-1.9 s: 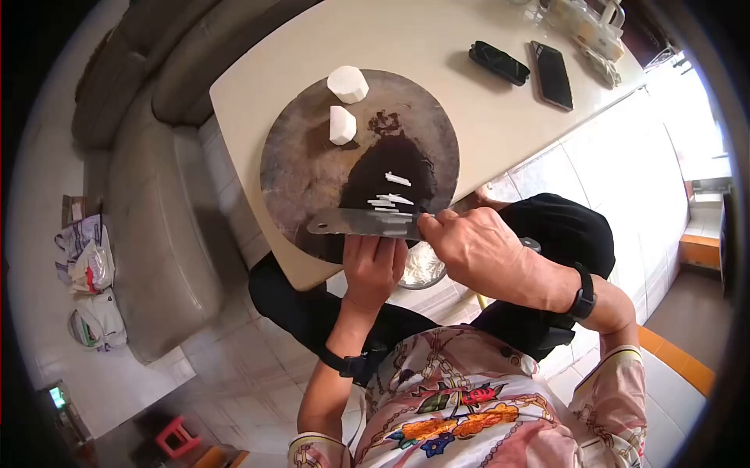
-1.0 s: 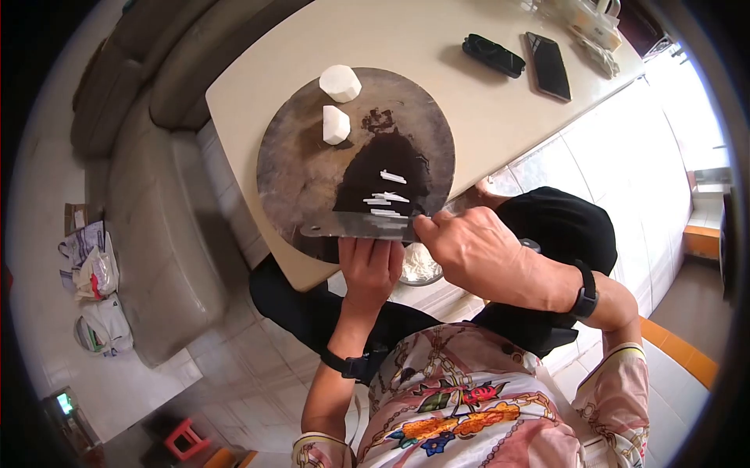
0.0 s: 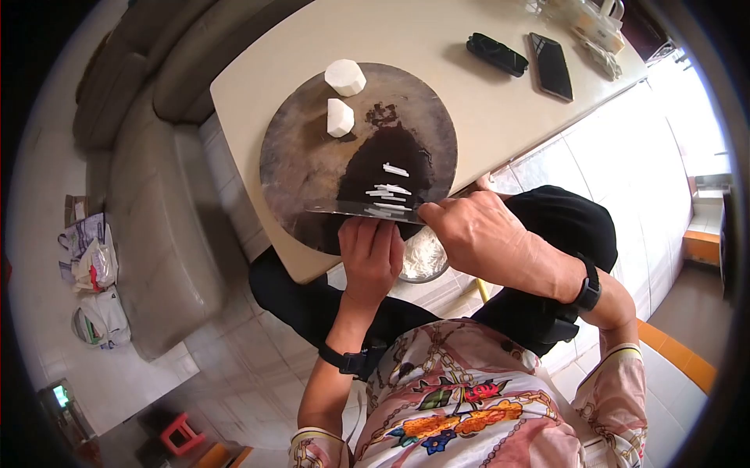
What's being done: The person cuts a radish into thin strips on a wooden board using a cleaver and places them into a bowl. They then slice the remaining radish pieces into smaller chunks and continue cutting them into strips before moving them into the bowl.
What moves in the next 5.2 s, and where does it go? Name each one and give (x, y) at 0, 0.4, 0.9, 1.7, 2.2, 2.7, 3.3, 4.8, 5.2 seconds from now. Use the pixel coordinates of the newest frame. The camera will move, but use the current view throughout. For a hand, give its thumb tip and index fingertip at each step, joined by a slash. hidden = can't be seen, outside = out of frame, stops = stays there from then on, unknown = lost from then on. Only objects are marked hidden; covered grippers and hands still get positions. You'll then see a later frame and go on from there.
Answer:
steel cleaver with black handle: (368, 211) (362, 202) (357, 204) (368, 212) (366, 223) (356, 224) (354, 225) (354, 220) (363, 210)
right hand: (449, 230)/(447, 225) (442, 229)/(436, 221) (438, 224)/(432, 216) (450, 228)/(442, 219) (443, 240)/(441, 227) (438, 242)/(428, 230) (436, 244)/(424, 229) (436, 242)/(426, 233) (435, 225)/(431, 220)

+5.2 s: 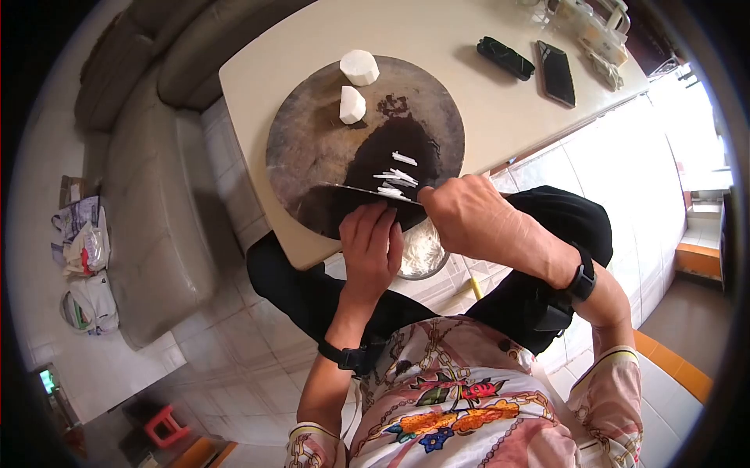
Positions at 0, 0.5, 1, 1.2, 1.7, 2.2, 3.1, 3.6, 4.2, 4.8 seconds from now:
steel cleaver with black handle: (373, 193) (376, 194) (350, 212) (355, 212) (358, 215) (357, 218) (352, 203) (343, 208) (373, 179) (432, 157)
left hand: (392, 226)/(391, 210) (394, 230)/(392, 218) (392, 234)/(390, 224) (392, 238)/(387, 226) (389, 240)/(385, 223) (385, 246)/(387, 225) (383, 245)/(384, 226) (383, 244)/(385, 228) (328, 189)/(360, 169) (356, 250)/(372, 242)
right hand: (443, 212)/(440, 207) (447, 221)/(444, 216) (428, 238)/(428, 233) (431, 239)/(430, 232) (426, 244)/(424, 239) (433, 251)/(426, 243) (417, 238)/(422, 232) (409, 239)/(406, 234) (409, 221)/(422, 238) (490, 195)/(492, 189)

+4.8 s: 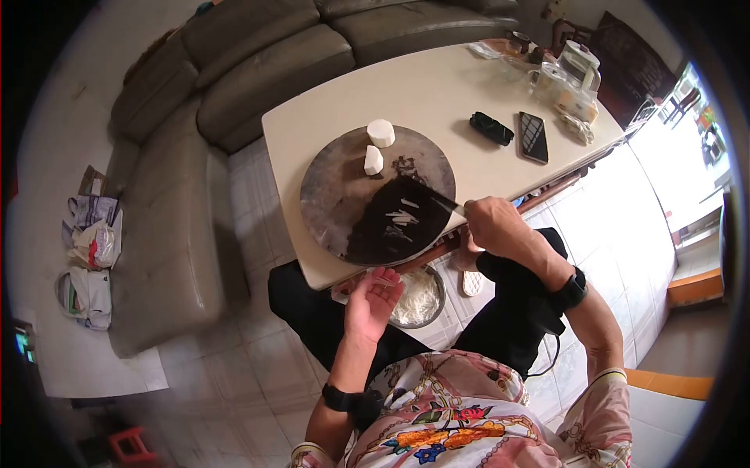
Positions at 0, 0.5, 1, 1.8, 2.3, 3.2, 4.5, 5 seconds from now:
steel cleaver with black handle: (431, 199) (422, 274) (442, 231) (436, 246) (440, 294) (513, 244) (501, 245) (500, 245)
white radish wedge: (373, 160) (373, 160) (373, 160) (373, 160) (373, 160) (373, 160) (375, 166) (396, 188)
bunch of thin radish strips: (402, 219) (387, 273) (383, 274) (400, 284) (402, 296) hidden hidden hidden
left hand: (367, 274)/(380, 270) (371, 269)/(383, 263) (375, 272)/(374, 266) (394, 273)/(391, 265) (390, 283)/(392, 277) (398, 294)/(391, 290) (381, 170)/(370, 149) (385, 194)/(382, 181)
right hand: (475, 226)/(477, 223) (474, 294)/(476, 292) (492, 262)/(491, 259) (491, 274)/(483, 264) (479, 325)/(484, 330) (533, 283)/(522, 289) (526, 295)/(517, 298) (526, 294)/(519, 299)

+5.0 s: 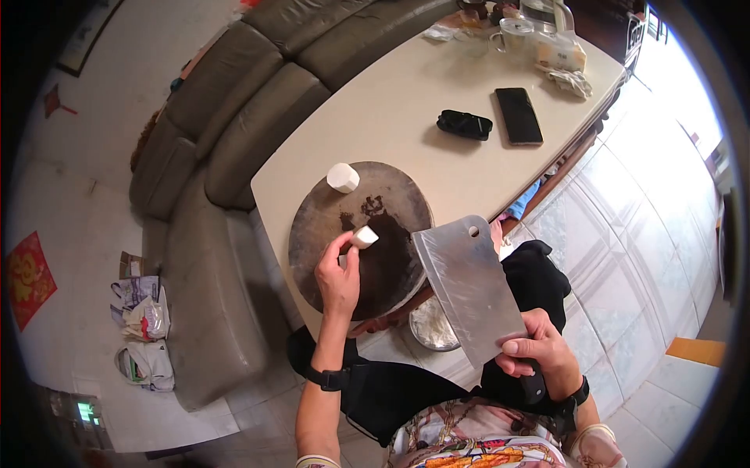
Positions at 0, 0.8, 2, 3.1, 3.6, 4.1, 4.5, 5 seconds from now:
steel cleaver with black handle: (471, 290) (476, 288) (485, 286) (472, 297) (489, 296) (500, 286) (493, 296) (475, 294)
round white radish chunk: (342, 178) (342, 178) (343, 177) (324, 230) stops
small white radish block: hidden (335, 280) (342, 280) (329, 295) stops
left hand: (353, 248)/(348, 235) (344, 285)/(340, 264) (351, 177)/(331, 158) (339, 282)/(327, 270) (341, 279)/(330, 265) (342, 278)/(329, 266) (342, 279)/(330, 268) (350, 280)/(337, 270)

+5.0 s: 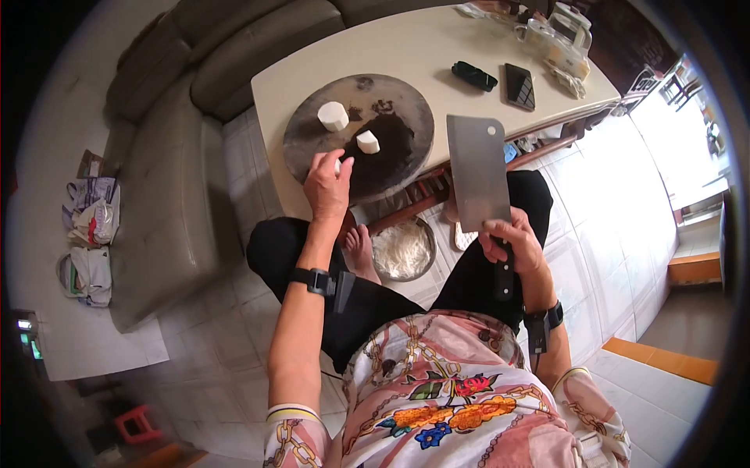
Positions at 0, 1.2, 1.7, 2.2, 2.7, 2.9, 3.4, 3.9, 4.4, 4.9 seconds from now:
steel cleaver with black handle: (479, 174) (472, 167) (475, 167) (483, 161) (406, 154) (396, 160) (388, 144) (392, 137) (375, 156) (365, 154)
white radish wedge: (368, 142) (368, 142) (368, 142) (368, 142) (368, 142) (369, 141) (380, 128) stops
small white radish block: (336, 166) hidden (330, 154) (340, 160) (350, 166) (353, 166) (364, 166) (366, 166) (366, 170) (361, 184)
right hand: (490, 223)/(489, 234) (480, 212)/(476, 224) (481, 216)/(477, 223) (499, 213)/(495, 219) (447, 197)/(441, 190) (434, 194)/(422, 176) (431, 174)/(422, 162) (430, 169)/(425, 160) (432, 200)/(417, 159) (423, 188)/(415, 167)

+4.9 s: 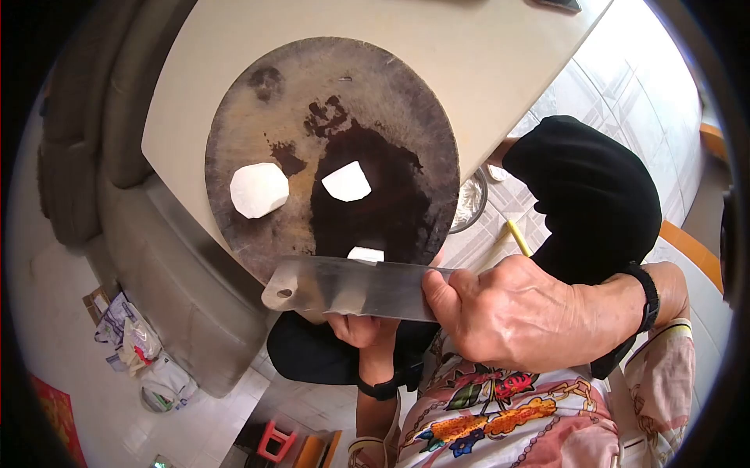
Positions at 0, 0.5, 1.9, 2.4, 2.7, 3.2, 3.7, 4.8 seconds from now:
steel cleaver with black handle: (357, 288) (326, 270) (330, 275) (340, 291) (351, 297) (324, 279) (347, 303) (327, 286)
left hand: (394, 284)/(358, 277) (393, 278)/(365, 278) (391, 277)/(364, 275) (387, 274)/(365, 270) (395, 284)/(361, 275) (383, 280)/(363, 274) (388, 273)/(362, 265) (380, 275)/(369, 274)
right hand: (478, 322)/(452, 278) (433, 314)/(420, 285) (439, 315)/(414, 273) (472, 328)/(463, 304) (473, 332)/(455, 297) (429, 312)/(414, 281) (467, 330)/(435, 285) (449, 314)/(433, 291)

